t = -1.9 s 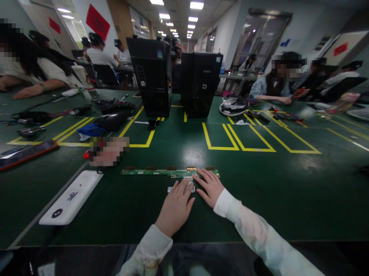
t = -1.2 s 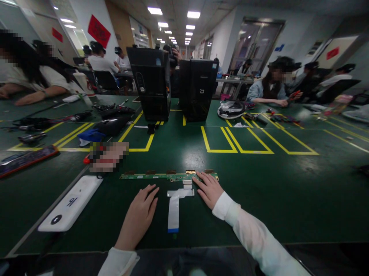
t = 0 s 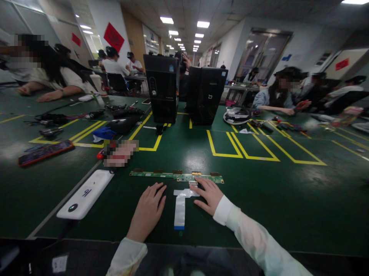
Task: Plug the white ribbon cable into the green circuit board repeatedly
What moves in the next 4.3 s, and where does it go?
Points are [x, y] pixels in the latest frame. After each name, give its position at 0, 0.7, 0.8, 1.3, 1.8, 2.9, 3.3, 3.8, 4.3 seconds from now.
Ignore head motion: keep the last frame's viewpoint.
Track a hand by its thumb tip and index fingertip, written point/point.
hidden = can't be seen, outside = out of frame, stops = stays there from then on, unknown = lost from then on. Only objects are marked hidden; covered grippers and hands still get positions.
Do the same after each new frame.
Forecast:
long green circuit board: [176, 176] [238, 181] [254, 182] [297, 188] hidden [307, 179] stops
white ribbon cable: [180, 205] [242, 208] [253, 204] [291, 202] hidden [285, 181] [280, 181] [233, 168] [173, 196]
left hand: [165, 196]/[167, 186] [164, 198]/[166, 187] [164, 198]/[167, 187] [164, 197]/[166, 187] [165, 197]/[166, 187] [164, 197]/[166, 187] [164, 197]/[166, 187] [164, 197]/[166, 187] [154, 191]/[154, 182]
right hand: [195, 202]/[190, 186] [257, 208]/[248, 194] [270, 209]/[262, 195] [312, 215]/[301, 207] unknown

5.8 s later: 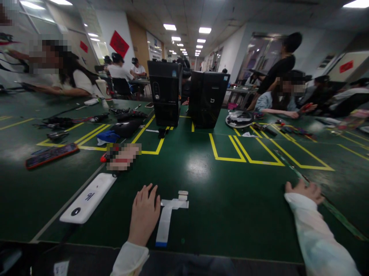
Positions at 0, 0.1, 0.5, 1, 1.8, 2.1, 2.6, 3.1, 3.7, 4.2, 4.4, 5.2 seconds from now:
long green circuit board: [311, 189] [311, 188] [300, 190] [287, 189] [234, 177] [204, 176] [180, 178] [182, 178] [177, 180] stops
white ribbon cable: [166, 217] [166, 217] [166, 217] [166, 217] [166, 217] [166, 217] [166, 217] [166, 217] [166, 217] [167, 218] [181, 204] [179, 199]
left hand: [159, 197]/[157, 186] [158, 197]/[157, 186] [159, 197]/[156, 186] [158, 197]/[156, 187] [158, 196]/[156, 186] [158, 197]/[156, 186] [158, 197]/[156, 186] [158, 196]/[156, 186] [158, 197]/[156, 186] [164, 199]/[162, 188] [180, 207]/[183, 195] [205, 213]/[198, 195]
right hand: [289, 180]/[299, 180] [297, 185]/[310, 187] [293, 194]/[299, 192] [315, 199]/[326, 200] [268, 179]/[265, 178] [238, 176]/[238, 171] [211, 182]/[213, 172] [208, 188]/[203, 180] [209, 187]/[202, 178] [208, 190]/[202, 184] [207, 192]/[202, 184] [206, 194]/[201, 185]

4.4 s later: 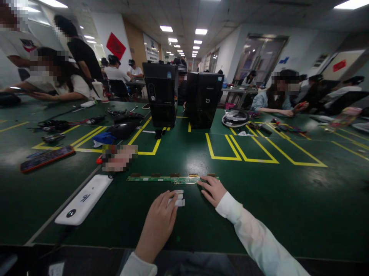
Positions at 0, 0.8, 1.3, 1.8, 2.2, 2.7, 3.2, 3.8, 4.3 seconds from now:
white ribbon cable: [177, 203] [175, 199] [175, 198] [174, 198] [175, 198] [175, 197] [175, 196] [176, 207] [176, 208]
left hand: [175, 205]/[179, 194] [200, 211]/[193, 194] [201, 210]/[193, 192] [199, 208]/[194, 192] [198, 208]/[195, 191] [196, 207]/[195, 190] [196, 204]/[196, 190] [161, 195]/[159, 184] [155, 195]/[156, 187]
right hand: [202, 190]/[198, 183] [201, 192]/[196, 184] [201, 192]/[196, 184] [201, 193]/[195, 184] [201, 193]/[195, 183] [202, 193]/[196, 183] [201, 194]/[196, 183] [202, 193]/[196, 182] [194, 204]/[187, 190]

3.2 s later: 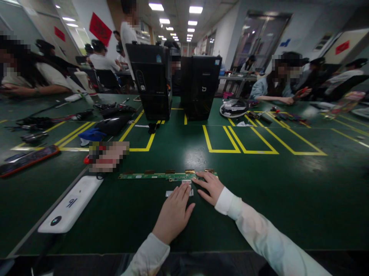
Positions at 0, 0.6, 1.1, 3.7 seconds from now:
white ribbon cable: [171, 195] [172, 207] [172, 208] hidden
left hand: [194, 203]/[193, 188] [155, 196]/[153, 183] [149, 196]/[150, 187] [150, 197]/[150, 186]
right hand: [199, 190]/[193, 180] [199, 190]/[193, 178] [191, 201]/[184, 187] unknown

